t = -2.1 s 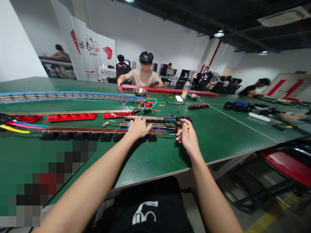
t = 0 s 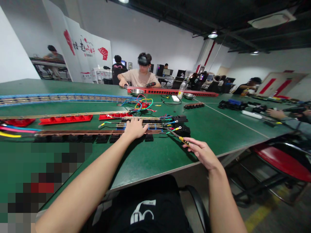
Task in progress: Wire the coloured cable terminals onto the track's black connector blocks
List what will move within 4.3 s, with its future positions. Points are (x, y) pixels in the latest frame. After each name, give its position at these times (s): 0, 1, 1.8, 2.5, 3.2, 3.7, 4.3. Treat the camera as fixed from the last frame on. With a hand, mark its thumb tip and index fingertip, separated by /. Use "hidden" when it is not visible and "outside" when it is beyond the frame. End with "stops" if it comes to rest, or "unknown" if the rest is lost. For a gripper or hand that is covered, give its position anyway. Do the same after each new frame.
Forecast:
right hand: (188, 144)/(183, 139) (185, 154)/(186, 153) (186, 149)/(186, 149) (192, 143)/(184, 137) (192, 142)/(184, 138) (191, 143)/(184, 138) (189, 148)/(183, 143)

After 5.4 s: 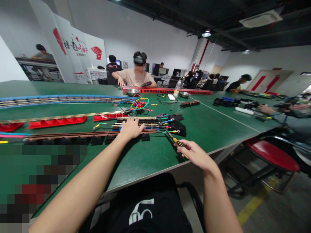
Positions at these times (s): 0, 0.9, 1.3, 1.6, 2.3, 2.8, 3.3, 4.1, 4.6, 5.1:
yellow-handled pliers: (177, 142) (174, 142) (175, 143) (183, 145) (174, 139) (173, 139) (167, 135) stops
black connector block with coloured wires: (180, 129) (180, 129) (180, 129) (180, 129) (180, 129) (180, 129) (180, 120) (174, 117) (172, 116) (172, 116)
right hand: (176, 148)/(175, 147) (176, 139)/(174, 143) (181, 135)/(173, 141) (186, 146)/(177, 146) (179, 131)/(171, 134) (172, 136)/(171, 138) (161, 141)/(165, 144) (156, 147)/(162, 146) (158, 147)/(162, 147) (160, 147)/(163, 146)

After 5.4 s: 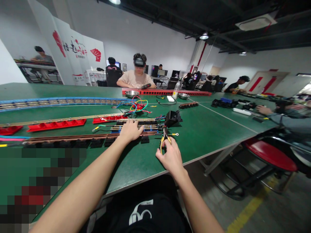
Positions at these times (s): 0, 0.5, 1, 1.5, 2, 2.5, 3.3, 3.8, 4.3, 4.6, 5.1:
yellow-handled pliers: (165, 138) (165, 138) (166, 137) (166, 137) (168, 138) (172, 140) (171, 138) (167, 139) (166, 138) stops
black connector block with coloured wires: (173, 118) (174, 118) (177, 118) (176, 119) (179, 125) (179, 131) stops
right hand: (160, 149)/(162, 148) (159, 150)/(162, 148) (160, 149)/(162, 147) (160, 150)/(162, 147) (165, 142)/(167, 143) (175, 137)/(172, 139) (170, 133)/(167, 138) (165, 138)/(167, 138) (162, 142)/(168, 136) (160, 146)/(166, 136) (162, 148)/(161, 139)

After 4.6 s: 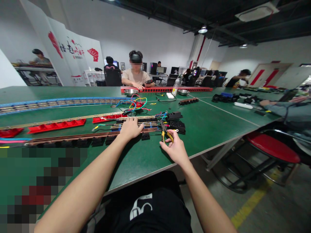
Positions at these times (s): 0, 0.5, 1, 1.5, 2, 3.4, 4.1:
yellow-handled pliers: (165, 134) (165, 134) (164, 133) (163, 135) (166, 134) (176, 130) (177, 118)
right hand: (161, 142)/(166, 132) (163, 144)/(162, 136) (162, 145)/(158, 141) (160, 145)/(162, 133) (166, 138)/(162, 132) (177, 130)/(174, 125) (176, 115)/(172, 117)

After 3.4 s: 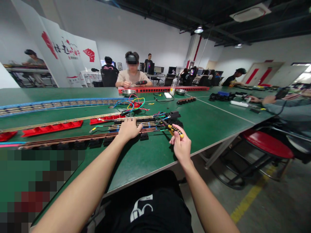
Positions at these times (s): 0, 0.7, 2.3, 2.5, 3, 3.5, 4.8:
yellow-handled pliers: (174, 129) (175, 118) (164, 121) (163, 122) (161, 125) (161, 126) (169, 122)
black connector block with coloured wires: (174, 115) (174, 115) (172, 111) (171, 109) (167, 104) (166, 103) (173, 113)
right hand: (175, 130)/(173, 125) (174, 115)/(171, 117) (163, 120)/(160, 119) (161, 122)/(158, 123) (158, 130)/(156, 125) (158, 132)/(156, 126) (167, 117)/(166, 119)

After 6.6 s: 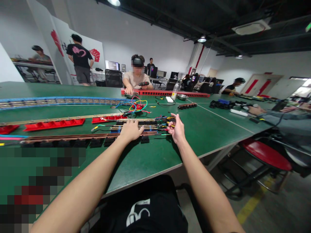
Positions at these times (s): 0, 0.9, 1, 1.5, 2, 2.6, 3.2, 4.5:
yellow-handled pliers: (171, 123) (162, 124) (162, 125) (161, 127) (160, 128) (169, 123) (169, 126) (167, 133)
right hand: (177, 113)/(171, 114) (159, 127)/(157, 127) (159, 128)/(156, 129) (158, 132)/(156, 132) (157, 132)/(156, 127) (171, 119)/(168, 119) (179, 119)/(173, 121) (165, 139)/(168, 140)

